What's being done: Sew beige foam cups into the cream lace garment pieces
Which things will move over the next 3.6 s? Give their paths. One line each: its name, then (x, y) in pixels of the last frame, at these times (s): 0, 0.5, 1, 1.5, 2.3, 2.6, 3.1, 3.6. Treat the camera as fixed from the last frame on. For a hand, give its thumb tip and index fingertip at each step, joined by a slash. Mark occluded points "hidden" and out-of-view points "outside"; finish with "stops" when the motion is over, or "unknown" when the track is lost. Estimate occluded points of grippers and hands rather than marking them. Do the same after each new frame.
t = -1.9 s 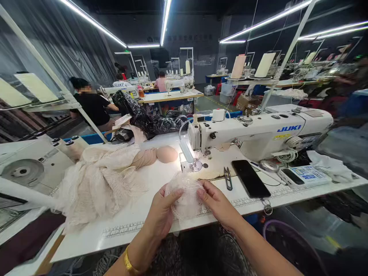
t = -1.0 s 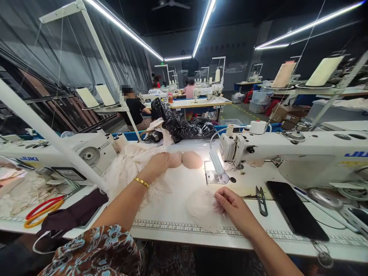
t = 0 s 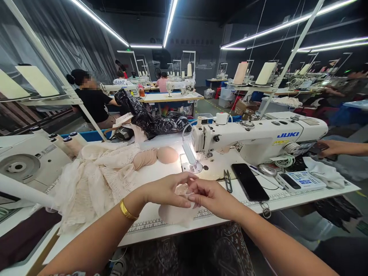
cream lace cup piece: (178, 205) (177, 176) (171, 170) (170, 170) (170, 170) (170, 170) (170, 170) (173, 168)
thin beige cup: (175, 207) (177, 176) (175, 171) (174, 171) (174, 172) (174, 172) (173, 171) (176, 169)
left hand: (191, 207)/(197, 185) (170, 185)/(168, 189) (188, 176)/(185, 183) (190, 176)/(187, 182) (191, 175)/(188, 182) (191, 175)/(189, 181) (192, 176)/(191, 180) (192, 172)/(194, 173)
right hand: (189, 196)/(192, 199) (193, 181)/(185, 185) (201, 175)/(196, 180) (203, 176)/(197, 181) (206, 175)/(199, 180) (205, 176)/(200, 181) (206, 176)/(199, 180) (206, 176)/(197, 176)

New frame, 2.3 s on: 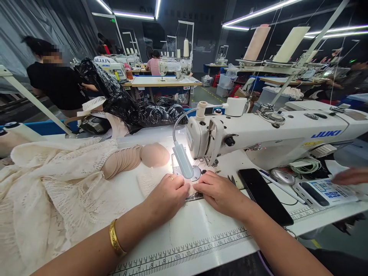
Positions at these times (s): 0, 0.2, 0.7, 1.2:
left hand: (185, 188)/(182, 197) (186, 189)/(183, 196) (186, 189)/(186, 195) (187, 184)/(190, 183)
right hand: (206, 187)/(197, 194) (205, 188)/(198, 195) (206, 188)/(196, 193) (205, 185)/(194, 185)

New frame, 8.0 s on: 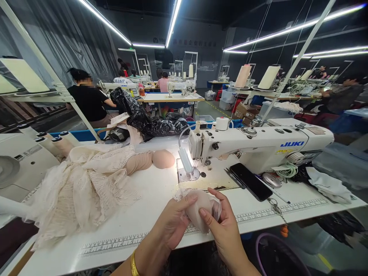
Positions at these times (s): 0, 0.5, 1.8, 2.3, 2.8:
thin beige cup: (201, 209) (199, 209) (191, 187) stops
left hand: (198, 193)/(200, 192) (194, 195)/(199, 193) (181, 198)/(184, 204) (185, 196)/(185, 202) (185, 194)/(185, 200)
right hand: (202, 207)/(207, 189) (201, 206)/(206, 188) (202, 182)/(195, 188) (206, 179)/(193, 181) (207, 180)/(193, 180)

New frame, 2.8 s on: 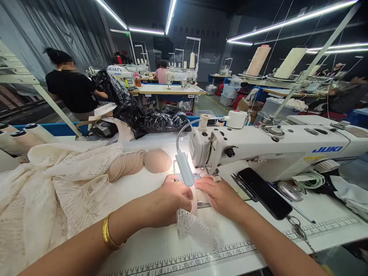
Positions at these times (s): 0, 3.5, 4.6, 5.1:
cream lace cup piece: (194, 222) (195, 197) (194, 193) (192, 193)
thin beige cup: (192, 199) (193, 188) stops
left hand: (183, 212)/(183, 221) (187, 192)/(186, 196) (179, 190)/(187, 195) (179, 190)/(186, 194)
right hand: (210, 190)/(193, 190) (211, 185)/(202, 183) (210, 190)/(197, 186) (210, 187)/(199, 183)

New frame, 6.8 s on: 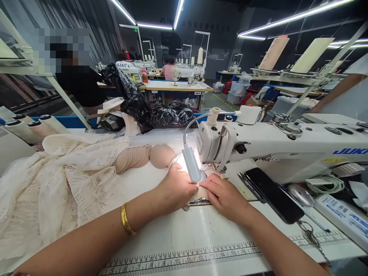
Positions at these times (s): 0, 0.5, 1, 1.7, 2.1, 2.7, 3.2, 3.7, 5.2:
cream lace cup piece: (181, 167) (176, 163) stops
cream lace cup piece: hidden hidden (135, 221) (164, 242) (167, 226) (163, 213) (164, 212) (171, 228) (173, 235)
thin beige cup: hidden hidden hidden hidden hidden hidden (132, 158) (165, 215) (164, 231)
right hand: (209, 189)/(199, 189) (207, 188)/(199, 189) (200, 200)/(195, 199) (171, 247)/(172, 256) (173, 221)/(181, 218) (187, 209)/(184, 203) (188, 210)/(183, 205) (192, 188)/(186, 202) (190, 207)/(192, 212)

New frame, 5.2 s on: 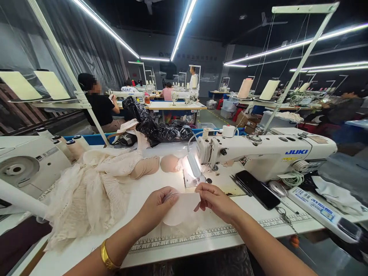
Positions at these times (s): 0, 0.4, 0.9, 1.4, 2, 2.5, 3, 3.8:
cream lace cup piece: (185, 216) (182, 219) (185, 207) (174, 195) (188, 194) (192, 191) stops
thin beige cup: (180, 209) (178, 213) (184, 210) (173, 193) (187, 199) (193, 193) (194, 191) (195, 189)
left hand: (181, 194)/(179, 201) (181, 194)/(176, 205) (184, 224)/(182, 210) (164, 192)/(163, 193) (184, 189)/(186, 192) (191, 187)/(187, 194) stops
right hand: (196, 190)/(198, 197) (191, 204)/(194, 201) (195, 201)/(198, 205) (192, 189)/(189, 196) (201, 193)/(198, 199) (206, 193)/(199, 197) (201, 190)/(203, 198) (203, 185)/(205, 193)

